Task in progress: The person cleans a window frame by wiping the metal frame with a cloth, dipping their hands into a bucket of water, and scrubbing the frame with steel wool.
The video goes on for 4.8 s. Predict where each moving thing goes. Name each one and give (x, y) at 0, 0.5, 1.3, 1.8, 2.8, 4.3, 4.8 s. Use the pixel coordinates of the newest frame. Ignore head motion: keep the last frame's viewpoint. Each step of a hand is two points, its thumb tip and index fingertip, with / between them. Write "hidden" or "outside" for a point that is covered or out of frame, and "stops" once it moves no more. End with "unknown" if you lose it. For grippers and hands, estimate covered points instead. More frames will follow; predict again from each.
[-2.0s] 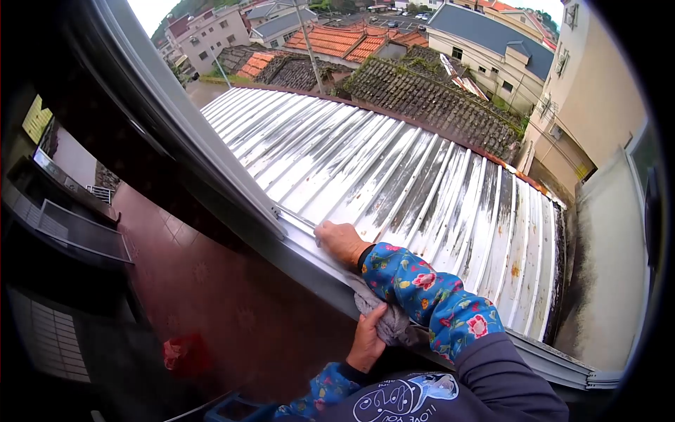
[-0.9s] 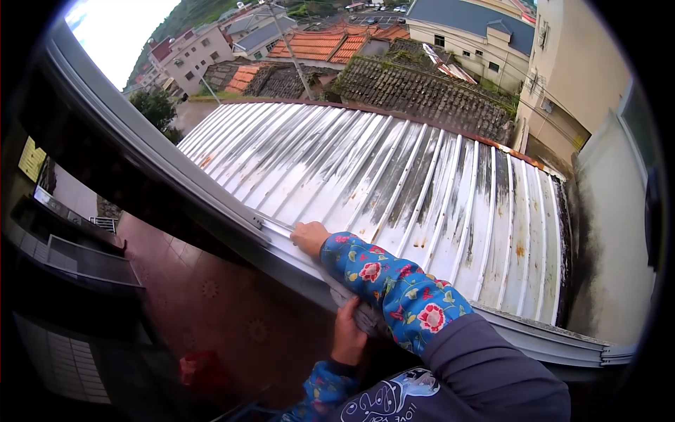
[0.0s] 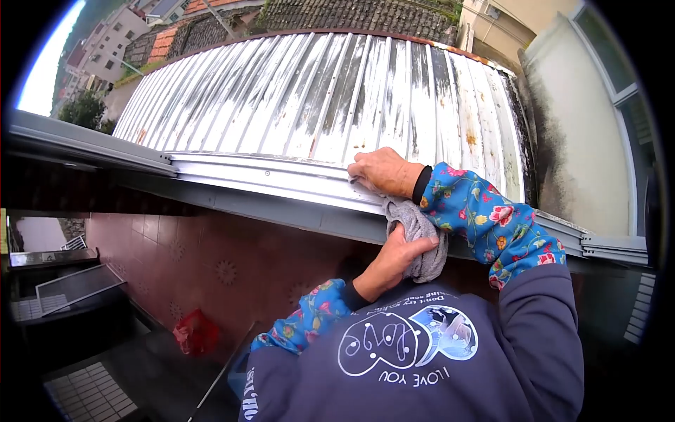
gray cleaning cloth: (416, 230) (488, 249) (533, 253) (542, 259) (361, 194) (279, 211) (275, 206)
left hand: (434, 240)/(431, 219) (498, 270)/(498, 252) (537, 272)/(540, 259) (539, 275)/(541, 255) (368, 215)/(385, 194) (262, 200)/(283, 196) (264, 199)/(286, 189)
right hand: (361, 176)/(359, 177) (473, 201)/(467, 199) (542, 222)/(540, 218) (560, 229)/(558, 224) (269, 144)/(274, 138) (214, 169)/(211, 165) (212, 167)/(215, 149)

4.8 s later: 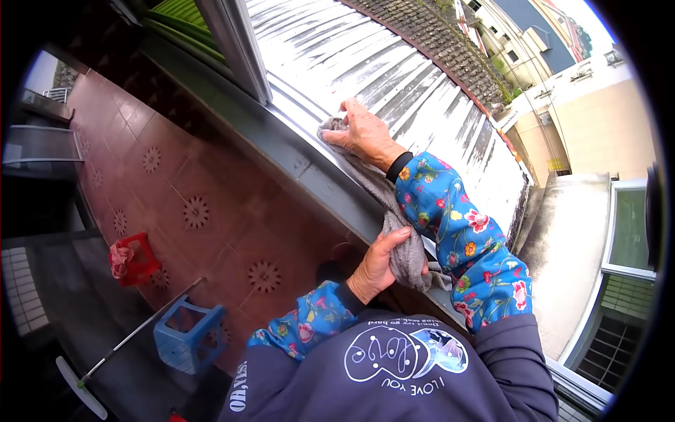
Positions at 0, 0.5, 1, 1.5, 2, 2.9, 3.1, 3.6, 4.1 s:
gray cleaning cloth: (401, 237) (403, 242) (449, 285) (484, 329) (498, 351) (492, 342) (494, 347) (491, 329) (498, 281)
left hand: (402, 228)/(423, 229) (398, 225)/(418, 228) (457, 268)/(472, 274) (500, 336)/(495, 347) (502, 375)/(494, 376) (496, 351)/(497, 344) (495, 357)/(494, 350) (485, 331)/(486, 323) (467, 249)/(463, 235)
right hand: (329, 132)/(342, 114) (323, 131)/(324, 121) (371, 173)/(364, 168) (455, 258)/(450, 254) (501, 314)/(501, 310) (523, 334)/(525, 331) (518, 346)/(520, 341) (520, 340)/(523, 336) (530, 305)/(534, 301)

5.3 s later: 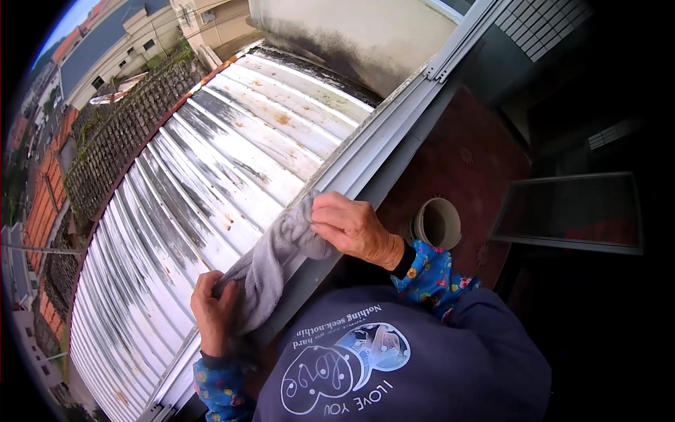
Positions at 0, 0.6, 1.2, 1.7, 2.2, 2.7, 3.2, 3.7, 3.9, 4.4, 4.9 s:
gray cleaning cloth: (274, 258) (302, 242) (321, 222) (362, 177) (398, 133) (415, 114) (415, 107) (380, 133) (370, 154) (348, 175) (335, 183)
left hand: (233, 286)/(221, 278) (247, 276)/(237, 263) (269, 244)/(259, 228) (329, 172)/(325, 160) (379, 117)/(371, 97) (400, 95)/(393, 79) (406, 72)/(401, 68) (336, 145)/(331, 132) (321, 210)/(310, 196) (299, 222)/(288, 223) (268, 249)/(263, 245)
right hand: (317, 226)/(318, 220) (370, 214)/(373, 206) (387, 199)/(390, 193) (417, 177)/(419, 171) (440, 149)/(442, 145) (448, 133)/(450, 130) (464, 111)/(462, 108) (455, 112)/(450, 104) (433, 134)/(426, 125) (408, 158)/(404, 152) (398, 159)/(395, 152)

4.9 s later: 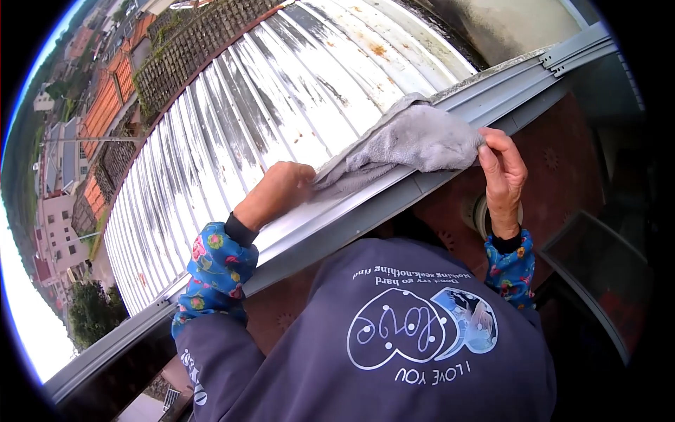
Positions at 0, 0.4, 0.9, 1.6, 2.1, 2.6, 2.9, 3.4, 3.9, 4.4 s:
gray cleaning cloth: (401, 146) (379, 156) (441, 128) (520, 79) (487, 86) (522, 69) (530, 58) (518, 64) (459, 95) (405, 118)
left hand: (309, 190)/(305, 185) (299, 206)/(296, 182) (368, 157)/(369, 127) (481, 93)/(476, 68) (440, 112)/(440, 85) (495, 79)/(494, 56) (506, 68)/(511, 45) (483, 75)/(488, 54) (402, 119)/(405, 91) (347, 151)/(343, 128)
right hand: (482, 148)/(481, 139) (459, 151)/(461, 144) (509, 123)/(511, 121) (552, 81)/(559, 74) (506, 97)/(514, 88) (541, 70)/(546, 66) (546, 68)/(552, 65) (523, 80)/(528, 77) (457, 122)/(466, 116) (403, 159)/(410, 152)

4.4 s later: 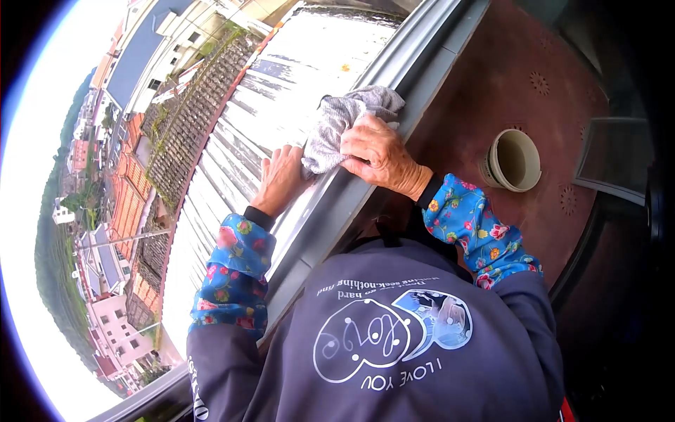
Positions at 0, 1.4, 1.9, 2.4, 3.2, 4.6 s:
gray cleaning cloth: (340, 124) (315, 244) (352, 186) (426, 62) (448, 7) (302, 226)
left hand: (312, 177)/(299, 159) (284, 249)/(274, 233) (317, 191)/(311, 171) (399, 73)/(391, 53) (432, 12)/(423, 4) (286, 282)/(283, 275)
right hand: (348, 161)/(347, 152) (429, 81)/(424, 73) (462, 44)/(458, 36) (495, 50)/(492, 44) (475, 22)/(475, 14) (302, 213)/(295, 209)

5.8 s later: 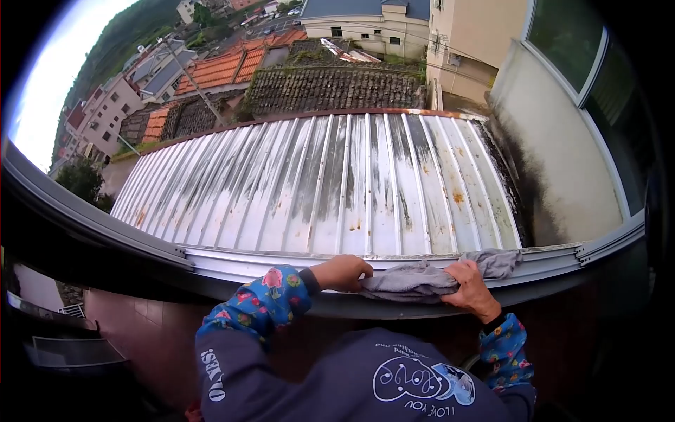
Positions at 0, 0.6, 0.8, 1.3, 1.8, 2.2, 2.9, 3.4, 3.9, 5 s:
gray cleaning cloth: (427, 280) (387, 280) (389, 281) (396, 281) (355, 280) (319, 281) (364, 276) (446, 273) (512, 266) (496, 271)
left hand: (361, 287)/(366, 279) (322, 286)/(327, 283) (326, 285)/(330, 279) (330, 285)/(332, 280) (288, 278)/(292, 274) (264, 279)/(266, 277) (260, 284)/(255, 278) (379, 293)/(371, 285) (460, 289)/(457, 282) (438, 288)/(440, 282)
right hand: (441, 299)/(442, 272) (397, 294)/(394, 267) (403, 294)/(399, 265) (413, 293)/(412, 266) (365, 291)/(361, 262) (328, 299)/(322, 273) (345, 306)/(347, 286) (477, 276)/(479, 258) (536, 269)/(538, 246) (499, 282)/(507, 261)

